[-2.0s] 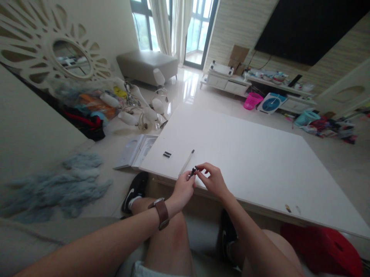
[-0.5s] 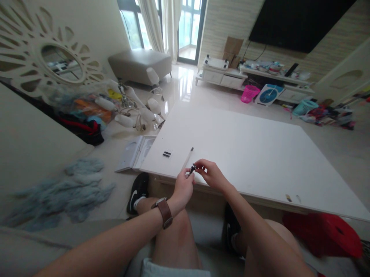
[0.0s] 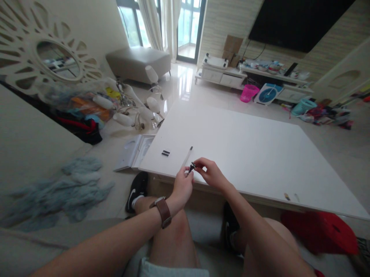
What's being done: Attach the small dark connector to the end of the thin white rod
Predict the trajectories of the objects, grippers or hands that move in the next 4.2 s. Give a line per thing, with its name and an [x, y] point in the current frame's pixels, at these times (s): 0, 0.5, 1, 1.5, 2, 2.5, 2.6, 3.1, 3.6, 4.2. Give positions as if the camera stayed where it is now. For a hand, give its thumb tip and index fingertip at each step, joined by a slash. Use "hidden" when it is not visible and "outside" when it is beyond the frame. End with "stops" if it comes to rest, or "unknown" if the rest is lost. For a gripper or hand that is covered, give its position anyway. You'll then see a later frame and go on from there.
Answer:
grey and black razor handle: [188, 173] [188, 172] [188, 171] [189, 171] [189, 176] [190, 176] [190, 175] [190, 174] [197, 166] [199, 168]
small dark razor cartridge: [193, 165] [193, 164] [192, 163] [193, 164] [195, 163] [196, 163] [196, 164] [197, 162] [203, 159] [206, 158]
left hand: [194, 171]/[193, 170] [194, 170]/[194, 168] [194, 170]/[194, 169] [196, 169]/[195, 172] [193, 159]/[194, 173] [195, 159]/[193, 174] [195, 160]/[194, 173] [193, 163]/[194, 170] [201, 164]/[201, 170] [205, 165]/[204, 169]
right hand: [196, 169]/[193, 168] [195, 167]/[192, 167] [194, 167]/[192, 166] [195, 167]/[192, 167] [197, 167]/[194, 166] [196, 167]/[194, 166] [196, 167]/[194, 166] [197, 166]/[195, 161] [205, 162]/[205, 155] [211, 161]/[209, 153]

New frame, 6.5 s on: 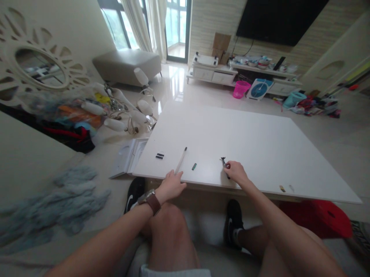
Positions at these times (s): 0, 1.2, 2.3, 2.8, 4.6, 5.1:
thin white toothbrush: [181, 161] [182, 164] [186, 165] [188, 167] [191, 170] [185, 171]
left hand: [184, 184]/[182, 174] [186, 192]/[186, 180] [189, 192]/[189, 181] [196, 198]/[200, 184] unknown
right hand: [226, 168]/[225, 168] [197, 182]/[191, 176] [196, 183]/[189, 177] [199, 179]/[190, 175] [196, 176]/[191, 176] [191, 179]/[189, 180]

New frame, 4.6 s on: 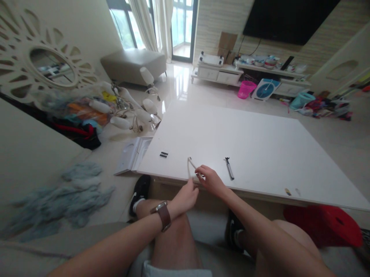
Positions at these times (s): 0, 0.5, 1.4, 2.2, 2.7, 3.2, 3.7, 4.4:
thin white toothbrush: [195, 168] [190, 170] [199, 152] [202, 158] [198, 158] [198, 162] [205, 155] [198, 164]
right hand: [199, 175]/[195, 175] [195, 178]/[192, 179] [203, 165]/[206, 161] [204, 161]/[200, 170] [203, 162]/[207, 173] [207, 162]/[214, 171] [208, 160]/[215, 171] [205, 163]/[213, 172]

